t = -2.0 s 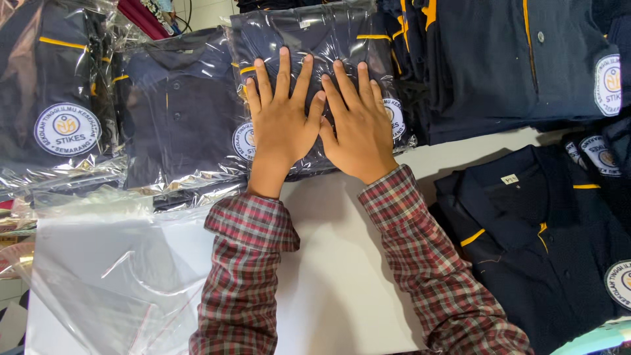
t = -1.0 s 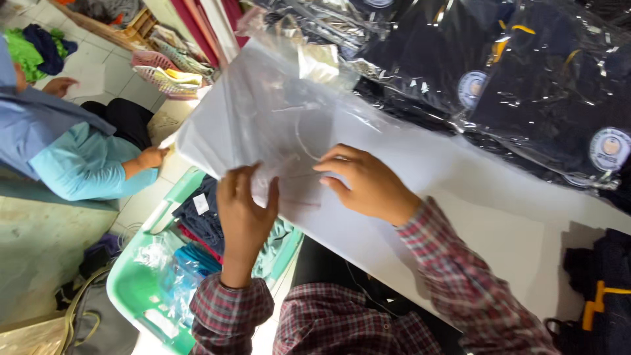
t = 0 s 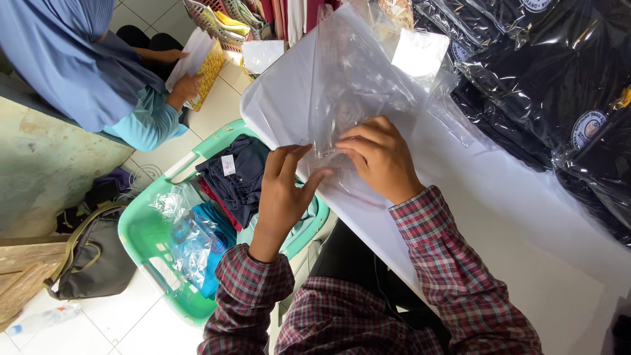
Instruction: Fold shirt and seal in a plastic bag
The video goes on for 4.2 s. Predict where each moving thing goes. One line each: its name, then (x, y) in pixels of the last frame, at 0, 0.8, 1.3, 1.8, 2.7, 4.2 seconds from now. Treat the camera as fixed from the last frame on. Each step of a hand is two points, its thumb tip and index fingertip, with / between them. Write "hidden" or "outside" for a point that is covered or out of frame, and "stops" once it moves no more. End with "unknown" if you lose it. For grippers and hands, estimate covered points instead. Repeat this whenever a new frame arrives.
clear plastic bag: (357, 99) (386, 103) (500, 156) outside outside outside
left hand: (325, 165)/(309, 146) (305, 161)/(308, 141) (295, 150)/(302, 135) (313, 159)/(301, 109) (391, 151)/(384, 109) outside
right hand: (341, 149)/(341, 148) (467, 98)/(475, 100) unknown

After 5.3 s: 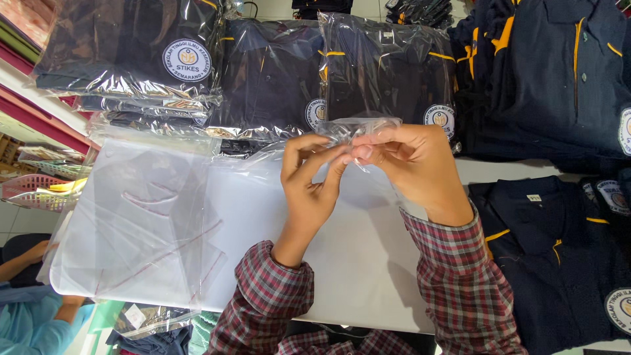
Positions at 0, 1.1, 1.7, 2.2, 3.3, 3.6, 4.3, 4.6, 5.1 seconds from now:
clear plastic bag: (357, 143) (370, 152) (370, 125) (372, 128) (346, 156) (344, 145) (340, 182) (334, 181) (322, 208)
left hand: (346, 153)/(345, 143) (342, 157)/(347, 154) (277, 143)/(282, 138) (320, 149)/(309, 162) (376, 217)/(379, 205) (351, 175)/(312, 137) (321, 165)/(299, 131) (318, 160)/(335, 148) (307, 155)/(311, 145)
right hand: (359, 149)/(359, 142) (365, 163)/(365, 153) (454, 100)/(450, 95) (382, 158)/(427, 152) (389, 144)/(389, 119) (357, 181)/(376, 137) (400, 254)/(383, 239) (373, 261)/(360, 251) (382, 277)/(384, 267)

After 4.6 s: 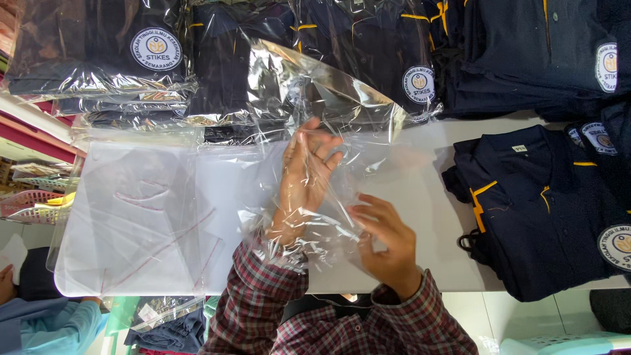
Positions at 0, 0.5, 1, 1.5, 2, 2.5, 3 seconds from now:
clear plastic bag: (317, 153) (308, 180) (301, 181) (294, 185) (283, 190) (286, 185) (273, 186)
left hand: (300, 134)/(316, 121) (288, 129)/(292, 121) (255, 133)/(284, 107) (348, 168)/(309, 117) (281, 125)/(256, 123) (255, 123)/(260, 104) (271, 126)/(239, 112)
right hand: (364, 226)/(349, 217) (374, 241)/(374, 229) (349, 273)/(344, 276) (348, 289)/(333, 293) (346, 292)/(336, 294) (346, 285)/(340, 293) (365, 273)/(350, 277)

